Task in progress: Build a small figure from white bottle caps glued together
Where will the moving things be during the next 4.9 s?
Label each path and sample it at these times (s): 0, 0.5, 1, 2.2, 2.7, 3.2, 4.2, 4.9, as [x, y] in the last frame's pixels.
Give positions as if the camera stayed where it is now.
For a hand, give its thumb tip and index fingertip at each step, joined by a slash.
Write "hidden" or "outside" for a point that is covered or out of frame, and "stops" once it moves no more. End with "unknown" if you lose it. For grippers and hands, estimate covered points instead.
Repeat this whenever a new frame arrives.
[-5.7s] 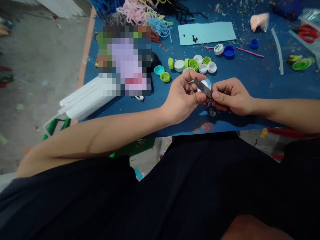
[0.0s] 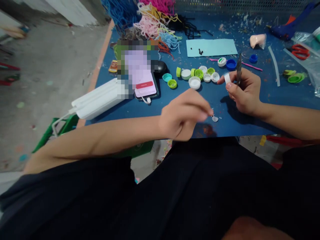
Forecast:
white bottle cap with pale blue top: [227, 79] [224, 90] [222, 94] [219, 96] [216, 93] [220, 104] [213, 95] [214, 94]
dark metal knife blade: [239, 70] [236, 78] [231, 87] [235, 96] [228, 93] [236, 111] [222, 93] [232, 86]
right hand: [225, 83]/[226, 87] [223, 95]/[221, 89] [221, 103]/[221, 100] [214, 105]/[217, 104] [212, 108]/[214, 102] [213, 113]/[215, 112] [210, 104]/[214, 102] [219, 98]/[218, 101]

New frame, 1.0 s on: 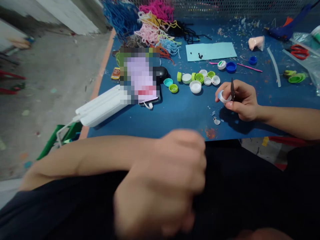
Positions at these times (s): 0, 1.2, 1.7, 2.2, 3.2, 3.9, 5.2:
white bottle cap with pale blue top: [223, 97] [221, 99] [218, 96] [222, 107] [215, 98] stops
dark metal knife blade: [233, 90] [237, 99] [230, 95] [238, 113] [223, 96] [234, 89] [228, 98]
left hand: [214, 159]/[198, 158] [209, 103]/[218, 100] [215, 100]/[209, 103] [198, 73]/[198, 81] [213, 103]/[204, 107] [209, 97]/[198, 106] [216, 105]/[211, 106]
right hand: [223, 106]/[223, 103] [216, 108]/[219, 107] [214, 111]/[216, 105] [215, 116]/[218, 114] [212, 107]/[216, 105] [221, 102]/[220, 104] [217, 104]/[216, 104]

